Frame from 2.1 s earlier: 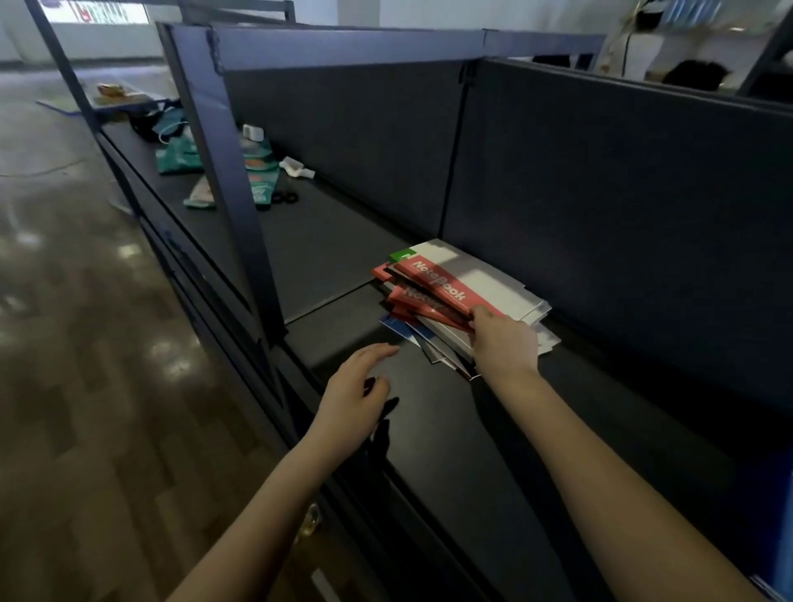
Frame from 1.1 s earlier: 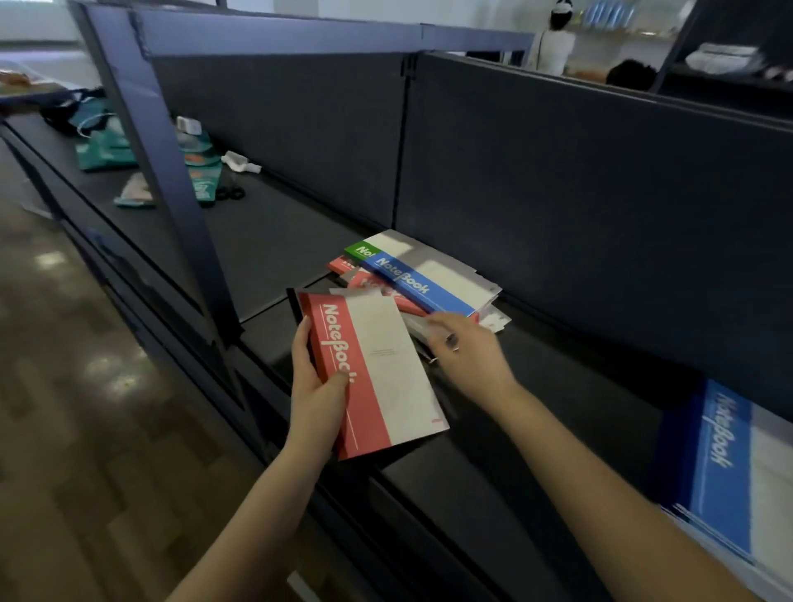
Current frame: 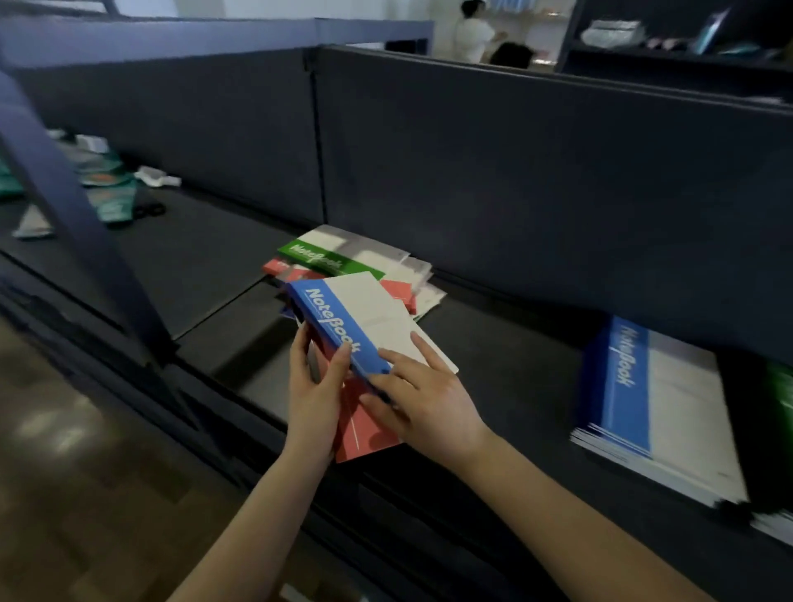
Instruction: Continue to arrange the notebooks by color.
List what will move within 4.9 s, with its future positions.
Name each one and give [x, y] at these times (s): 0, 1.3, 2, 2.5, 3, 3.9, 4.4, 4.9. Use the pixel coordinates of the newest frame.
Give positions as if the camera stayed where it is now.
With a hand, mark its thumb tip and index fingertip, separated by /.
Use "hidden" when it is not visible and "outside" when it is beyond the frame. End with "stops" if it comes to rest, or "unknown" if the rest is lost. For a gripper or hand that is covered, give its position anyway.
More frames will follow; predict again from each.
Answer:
red notebook: [362, 425] [605, 392] [733, 451] outside outside outside outside outside
gray notebook: hidden [507, 275] [584, 297] outside outside outside outside outside
blue notebook: [365, 323] [688, 401] [633, 379] stops
left hand: [346, 342]/[309, 316] [514, 350]/[510, 315] [594, 387]/[587, 343] outside outside outside outside outside
right hand: [365, 383]/[374, 375] [742, 434]/[772, 391] [735, 420]/[729, 396] outside outside outside outside outside

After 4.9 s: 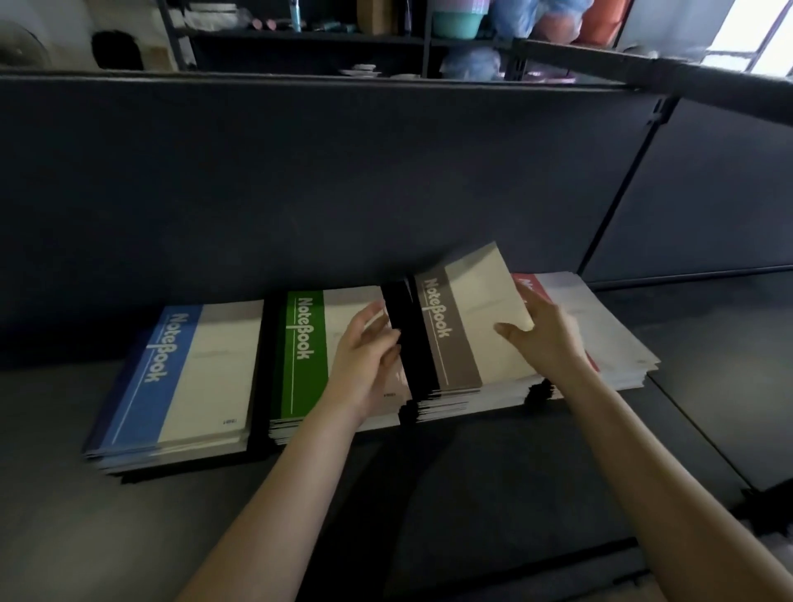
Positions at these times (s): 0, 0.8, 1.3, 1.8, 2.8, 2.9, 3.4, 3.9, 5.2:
left hand: [398, 330]/[390, 302] [301, 364]/[319, 341] [35, 422]/[64, 392] outside outside outside outside outside outside
right hand: [493, 321]/[508, 277] [415, 309]/[412, 300] [143, 346]/[136, 313] outside outside outside outside outside outside

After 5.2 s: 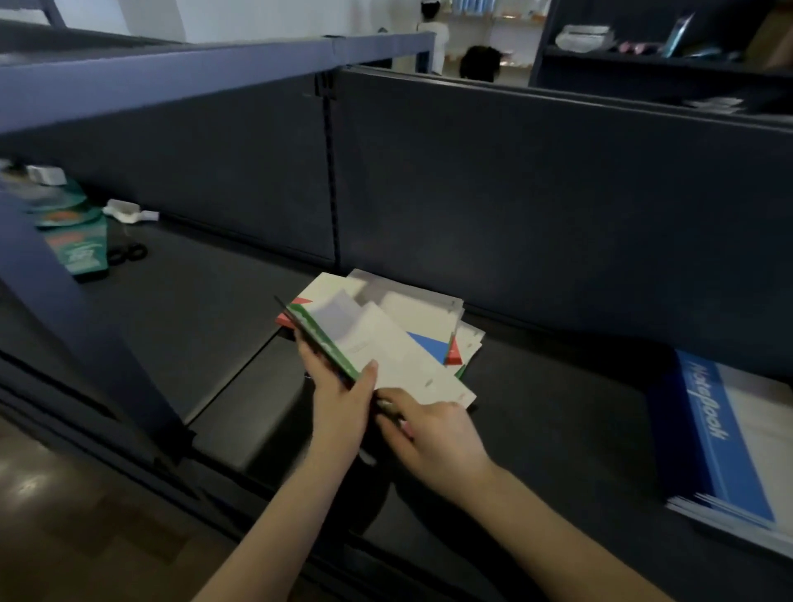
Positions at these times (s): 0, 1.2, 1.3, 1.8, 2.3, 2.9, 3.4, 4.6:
green notebook: [369, 345] [704, 360] [758, 378] outside outside outside stops
red notebook: [440, 389] [610, 476] [648, 494] [744, 458] outside outside outside outside
gray notebook: [292, 315] [612, 274] [654, 286] outside outside outside outside outside
left hand: [374, 362]/[304, 322] [577, 361]/[592, 345] [611, 374]/[629, 354] [763, 418]/[778, 393] outside/[789, 411] outside outside outside
right hand: [378, 420]/[372, 391] [689, 394]/[716, 385] [735, 409]/[765, 407] outside outside outside outside outside

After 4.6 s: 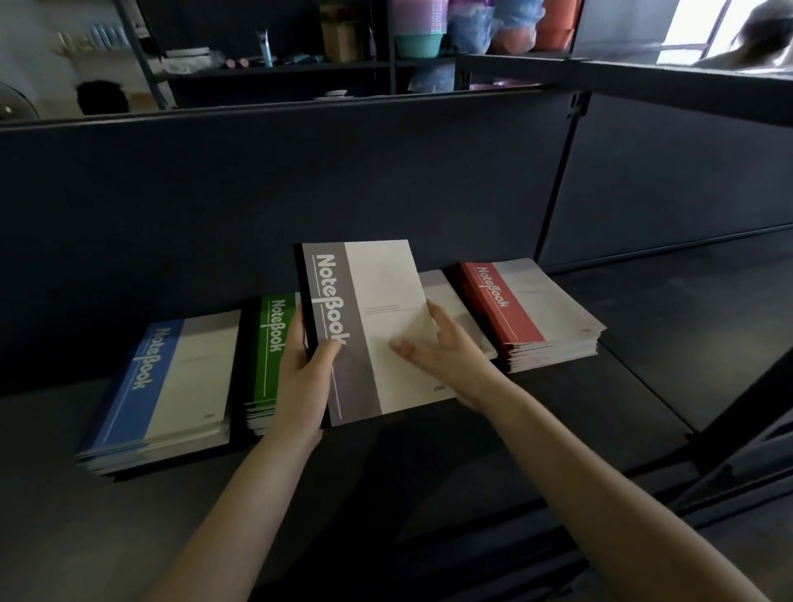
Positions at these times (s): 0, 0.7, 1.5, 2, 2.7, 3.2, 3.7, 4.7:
gray notebook: [372, 329] [419, 321] stops
left hand: [340, 335]/[328, 293] [355, 372]/[355, 337] [365, 385]/[347, 348] [176, 407]/[159, 370] outside outside outside outside
right hand: [395, 335]/[416, 302] [433, 321]/[440, 306] [431, 315]/[432, 306] [219, 338]/[221, 324] outside outside outside outside

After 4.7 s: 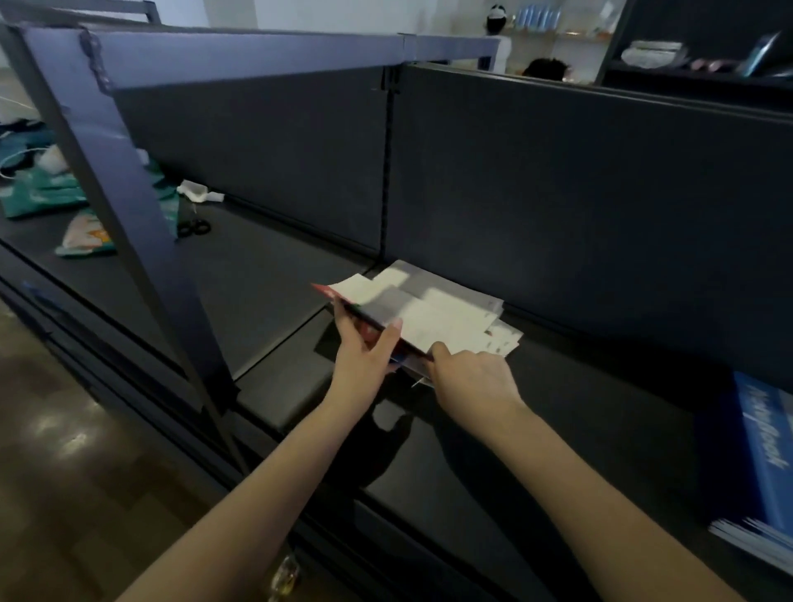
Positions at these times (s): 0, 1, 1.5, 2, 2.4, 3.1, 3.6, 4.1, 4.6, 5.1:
blue notebook: [434, 323] [541, 406] outside outside [782, 463] outside stops
green notebook: hidden [535, 297] [723, 358] [750, 435] [658, 415] outside outside outside stops
red notebook: [353, 292] [536, 273] [758, 284] [694, 285] [602, 268] [754, 288] outside outside outside outside
left hand: [396, 325]/[342, 289] [508, 364]/[476, 281] [726, 395]/[708, 321] [705, 383]/[701, 328] [618, 372]/[595, 298] outside/[751, 331] outside outside outside outside
right hand: [431, 362]/[436, 348] [575, 392]/[606, 350] outside outside outside outside outside outside outside unknown

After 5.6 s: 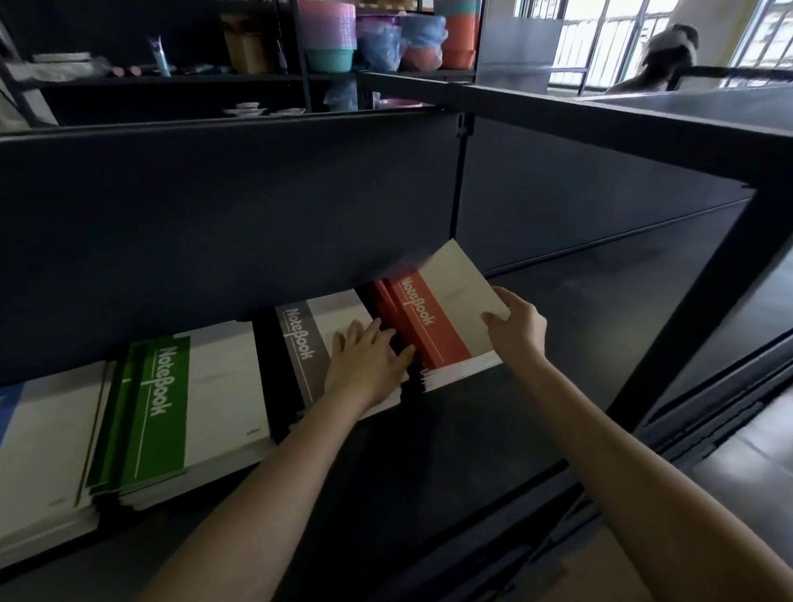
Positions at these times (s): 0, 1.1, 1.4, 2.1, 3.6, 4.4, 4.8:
red notebook: [446, 308] [430, 316] [415, 300] [415, 300] hidden hidden hidden
left hand: [410, 344]/[391, 324] [414, 350]/[406, 318] [361, 320]/[363, 292] outside outside outside outside
right hand: [489, 311]/[492, 285] [474, 321]/[462, 313] [444, 313]/[440, 291] outside outside outside outside

